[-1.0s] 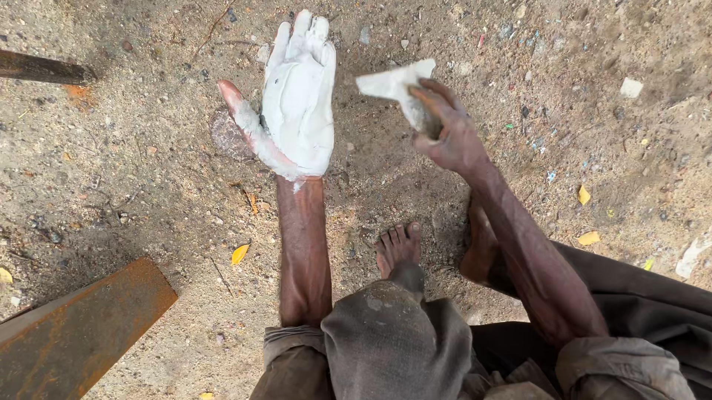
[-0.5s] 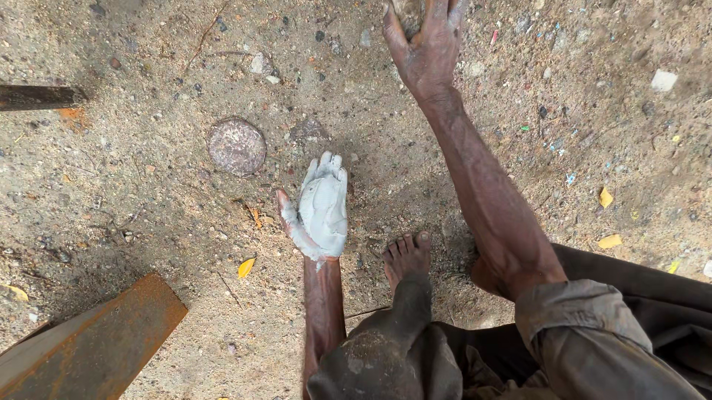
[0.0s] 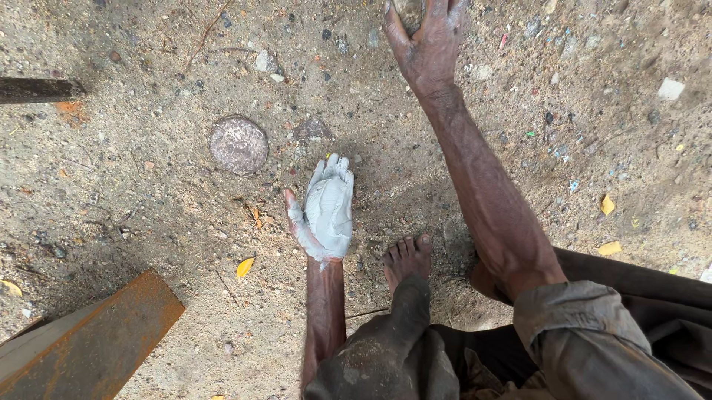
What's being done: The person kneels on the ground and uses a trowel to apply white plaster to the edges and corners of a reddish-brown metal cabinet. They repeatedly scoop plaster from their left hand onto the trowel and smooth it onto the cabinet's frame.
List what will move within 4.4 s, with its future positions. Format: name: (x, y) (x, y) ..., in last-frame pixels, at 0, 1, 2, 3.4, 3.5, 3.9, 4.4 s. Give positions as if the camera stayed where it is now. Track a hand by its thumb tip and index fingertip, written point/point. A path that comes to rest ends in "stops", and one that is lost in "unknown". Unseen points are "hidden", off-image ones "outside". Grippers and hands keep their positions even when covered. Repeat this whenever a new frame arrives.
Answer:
plaster-coated trowel: (409, 11) (448, 85) (464, 47) outside outside outside outside
left hand: (285, 185)/(329, 156) (255, 117)/(314, 52) (279, 164)/(325, 116) (332, 111)/(373, 101) (327, 121)/(368, 111) (274, 201)/(313, 182) (271, 215)/(307, 198)
right hand: (391, 19)/outside (476, 132)/(459, 76) (509, 91)/(465, 33) outside (653, 32)/outside (461, 0)/outside outside

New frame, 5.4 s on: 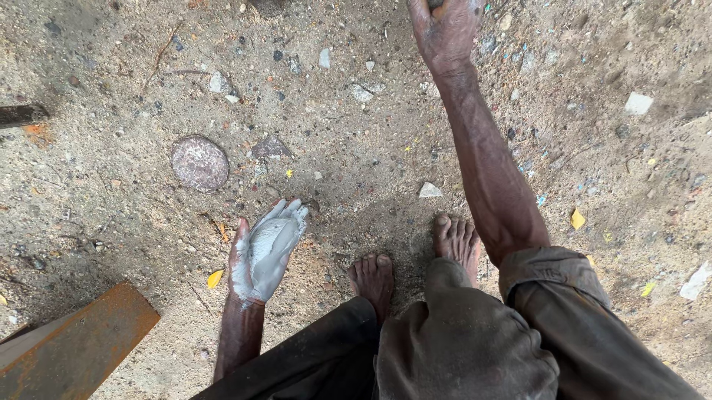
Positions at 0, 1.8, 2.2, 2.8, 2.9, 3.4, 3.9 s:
plaster-coated trowel: (435, 3) hidden outside outside outside outside outside
left hand: (239, 219)/(282, 205) (241, 219)/(283, 203) (244, 214)/(287, 200) (247, 215)/(287, 199) (246, 215)/(286, 201) (253, 209)/(294, 194) (251, 213)/(290, 200)

